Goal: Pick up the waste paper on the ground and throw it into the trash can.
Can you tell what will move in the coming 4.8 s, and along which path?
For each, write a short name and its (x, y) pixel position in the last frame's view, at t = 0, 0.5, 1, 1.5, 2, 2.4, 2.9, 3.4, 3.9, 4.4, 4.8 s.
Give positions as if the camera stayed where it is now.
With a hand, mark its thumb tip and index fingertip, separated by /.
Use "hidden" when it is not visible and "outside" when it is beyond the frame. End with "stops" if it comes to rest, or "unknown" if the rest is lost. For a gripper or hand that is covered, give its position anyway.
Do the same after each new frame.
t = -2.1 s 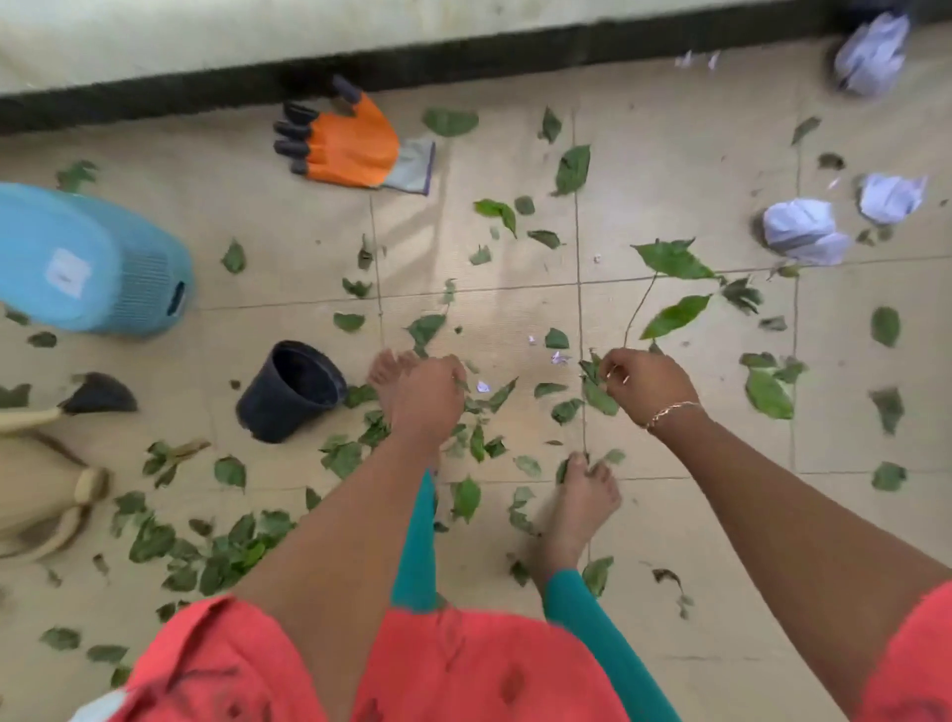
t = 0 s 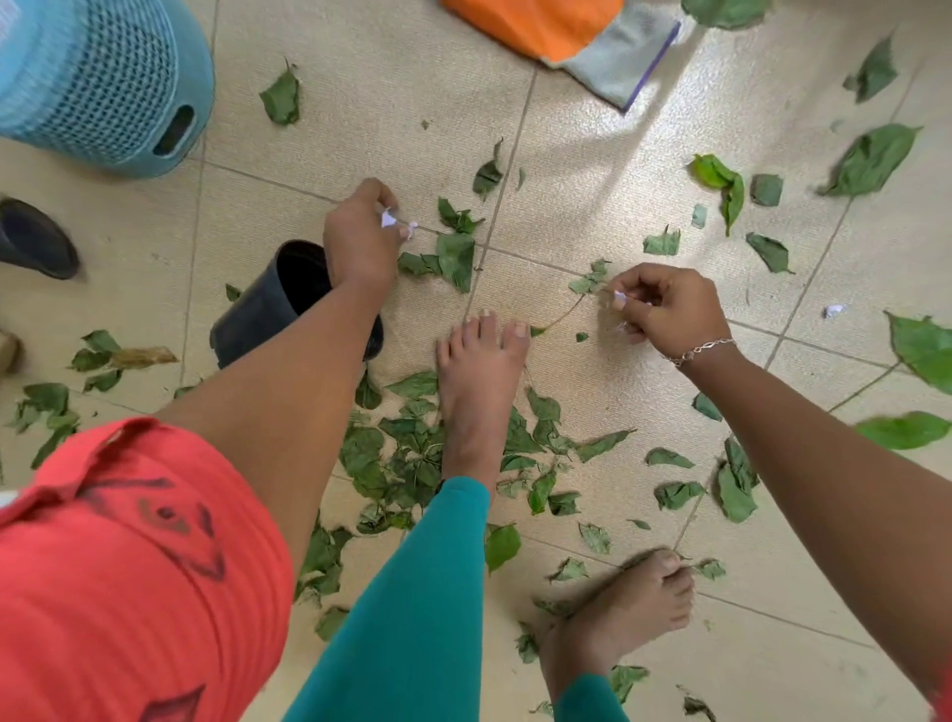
tiny white paper scraps: (391, 220) (409, 224) (494, 202) (778, 377) outside outside outside hidden hidden hidden hidden
tiny white paper scraps: (619, 299) (745, 324) (807, 335) (935, 556) outside outside outside hidden hidden hidden hidden
left hand: (400, 233)/(395, 218) (403, 230)/(411, 216) (500, 198)/(512, 203) (781, 395)/(802, 392) outside outside outside outside outside outside unknown
right hand: (614, 301)/(609, 296) (735, 305)/(740, 303) (833, 323)/(825, 310) (924, 510)/outside outside outside outside outside outside outside outside

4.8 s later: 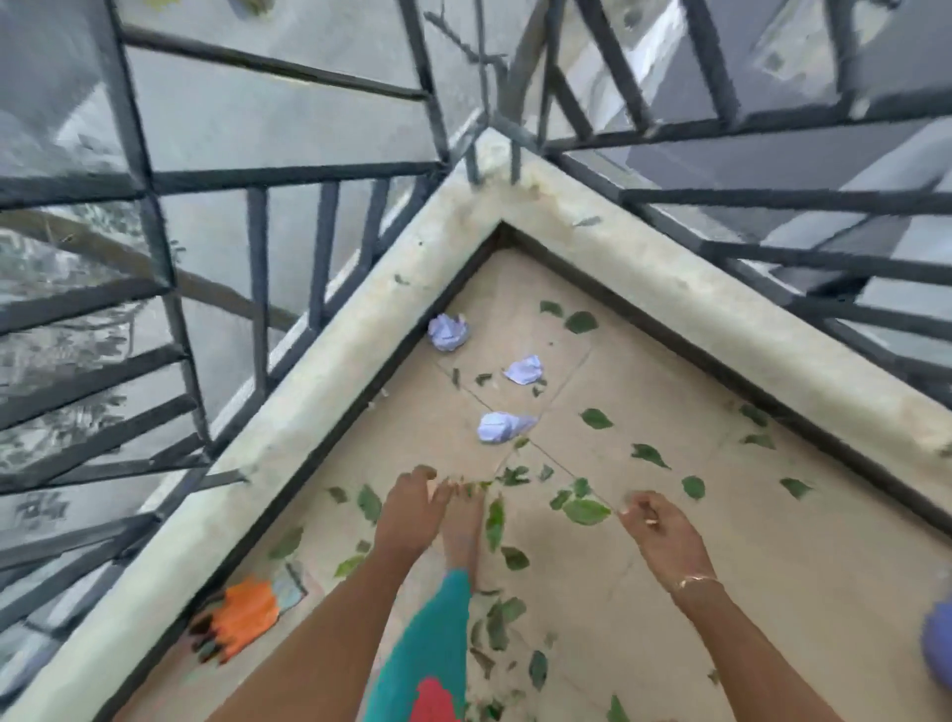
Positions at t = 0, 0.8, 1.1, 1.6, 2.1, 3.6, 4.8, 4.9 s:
crumpled white paper ball: (446, 332) (446, 332) (446, 332) (446, 332) (458, 330) outside hidden hidden
small crumpled white paper: (524, 371) (524, 371) (524, 371) (521, 364) (527, 371) outside hidden hidden
left hand: (448, 481)/(435, 480) (450, 478)/(449, 483) (460, 482)/(457, 487) (468, 488)/(458, 488) (442, 343)/(443, 342) outside outside outside
right hand: (619, 511)/(619, 510) (504, 385)/(502, 382) (505, 384)/(500, 387) (520, 374)/(516, 373) (544, 373)/(539, 374) outside outside outside

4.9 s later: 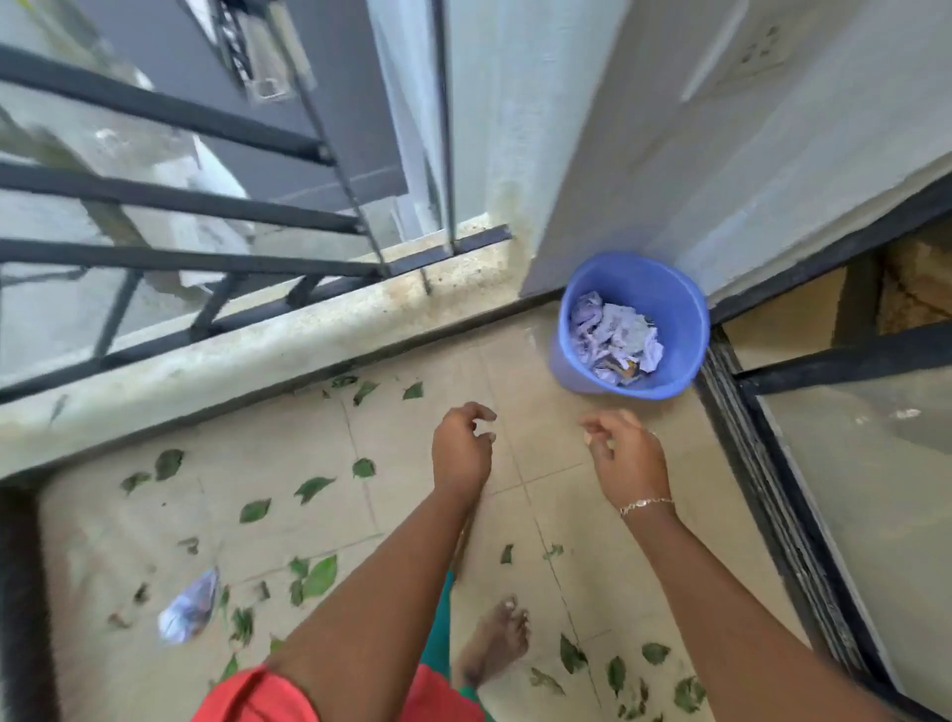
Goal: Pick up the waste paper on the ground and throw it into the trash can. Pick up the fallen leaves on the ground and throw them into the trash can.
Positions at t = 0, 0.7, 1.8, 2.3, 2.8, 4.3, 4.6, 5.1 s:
elongated crumpled white paper: (189, 607) (189, 607) (182, 573) (178, 560) (347, 584) hidden hidden hidden
left hand: (487, 437)/(492, 420) (42, 684)/(55, 674) (72, 553)/(78, 549) (64, 589)/(60, 590) (241, 545)/(233, 548) (492, 425)/(477, 433) (370, 470)/(359, 488) (234, 499)/(232, 486)
right hand: (599, 440)/(576, 424) (187, 640)/(172, 632) (195, 567)/(189, 557) (190, 580)/(192, 551) (354, 631)/(365, 583) (551, 614)/(569, 589) (473, 644)/(487, 613) (350, 548)/(352, 532)

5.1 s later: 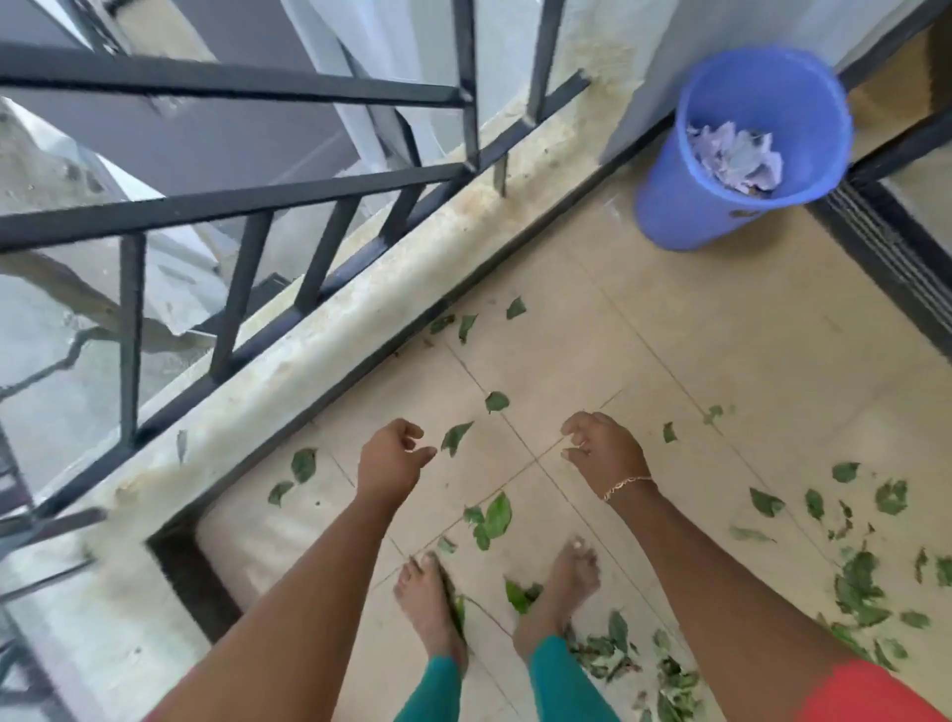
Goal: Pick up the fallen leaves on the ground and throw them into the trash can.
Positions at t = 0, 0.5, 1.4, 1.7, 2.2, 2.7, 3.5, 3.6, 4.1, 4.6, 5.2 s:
bunch of green leaves: hidden (463, 328) (462, 434) (460, 442) (419, 476) (309, 492) (360, 536) (371, 546) (371, 548) (329, 610) (324, 602)
small bunch of dark green leaves: (516, 308) (509, 312) (497, 416) (447, 361) (449, 402) (424, 357) (351, 487) (380, 518) (405, 530) (350, 599) (440, 536)
left hand: (432, 448)/(420, 439) (457, 346)/(450, 319) (465, 445)/(452, 417) (448, 443)/(450, 432) (403, 485)/(408, 476) (311, 499)/(286, 484) (333, 547)/(330, 538) (346, 547)/(344, 530) (350, 566)/(352, 557) (328, 630)/(313, 625) (325, 621)/(305, 612)
right hand: (571, 454)/(563, 439) (521, 324)/(515, 310) (521, 417)/(507, 419) (444, 344)/(432, 332) (454, 392)/(448, 396) (424, 350)/(419, 349) (343, 478)/(342, 480) (374, 507)/(367, 512) (424, 514)/(404, 530) (338, 584)/(334, 592) (434, 521)/(420, 538)

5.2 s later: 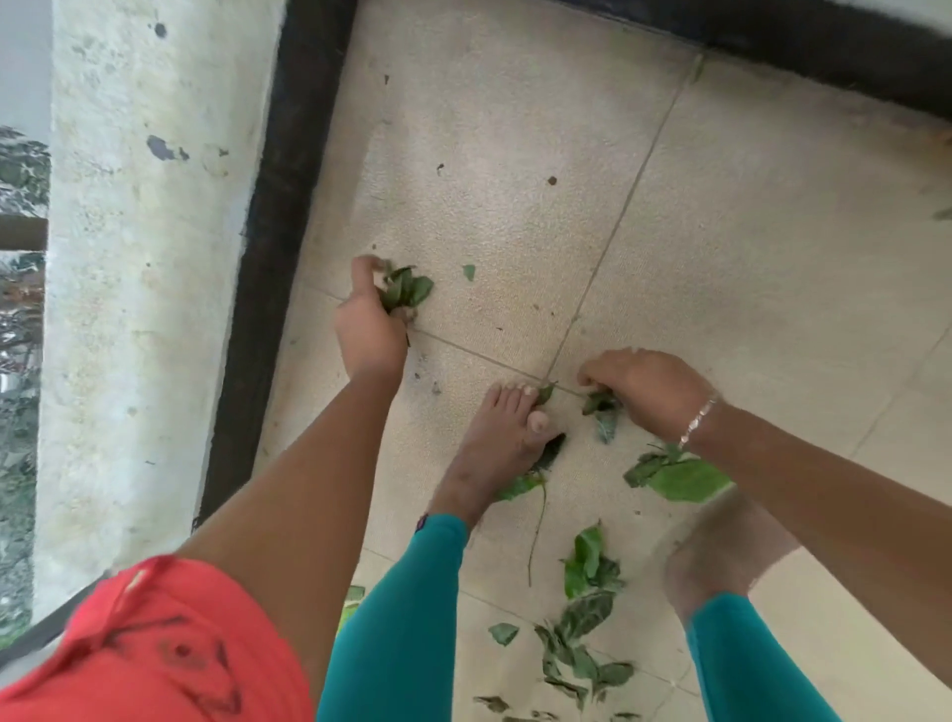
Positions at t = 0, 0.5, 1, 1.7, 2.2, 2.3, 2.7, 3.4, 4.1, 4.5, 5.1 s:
bunch of green leaves: (403, 289) (411, 295) (457, 325) outside outside outside outside outside hidden hidden hidden
small bunch of dark green leaves: (599, 403) (602, 449) (597, 455) outside outside outside outside outside hidden hidden hidden
bunch of green leaves with a stem: hidden hidden hidden hidden hidden hidden hidden hidden (514, 539) (528, 486) (520, 506)
bunch of broad green leaves: hidden hidden hidden (679, 470) (679, 470) (679, 470) (679, 470) (679, 470) (679, 470) (643, 443) (597, 555)
left hand: (394, 314)/(385, 276) (412, 301)/(413, 297) (471, 335)/(469, 330) outside unknown
right hand: (634, 391)/(588, 380) (655, 461)/(627, 442) (631, 474)/(619, 468) outside unknown

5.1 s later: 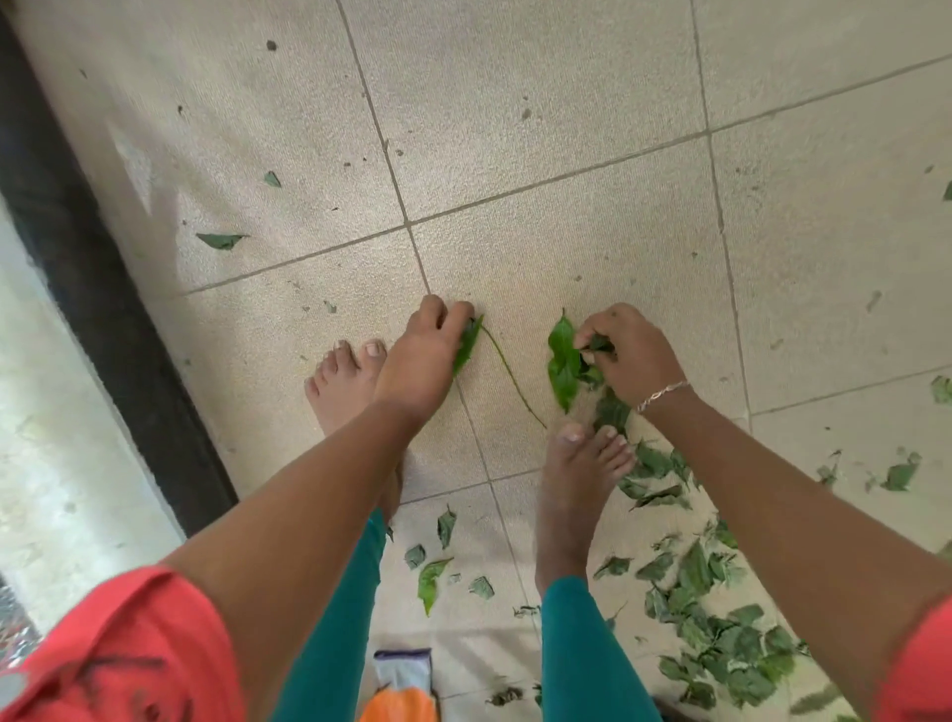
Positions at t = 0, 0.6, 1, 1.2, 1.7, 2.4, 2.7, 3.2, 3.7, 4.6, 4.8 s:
bunch of green leaves with a stem: (466, 342) (402, 322) (234, 285) (230, 272) (365, 344) (430, 359) (450, 342) (535, 372) (605, 379) hidden hidden
bunch of broad green leaves: (583, 350) (520, 341) (452, 331) (440, 325) (492, 306) (540, 334) (556, 338) (652, 369) (696, 419) hidden hidden
left hand: (457, 341)/(467, 305) (385, 314)/(390, 308) (196, 283)/(142, 218) (214, 270)/(202, 226) (367, 332)/(334, 320) (426, 340)/(447, 306) (436, 320)/(449, 313) (516, 353)/(530, 351) (590, 345)/(599, 349) unknown
right hand: (595, 358)/(579, 345) (538, 334)/(521, 329) (448, 364)/(444, 311) (443, 369)/(429, 330) (490, 313)/(464, 305) (521, 336)/(517, 326) (535, 340)/(535, 328) (635, 372)/(645, 353) (682, 421)/(702, 404) unknown

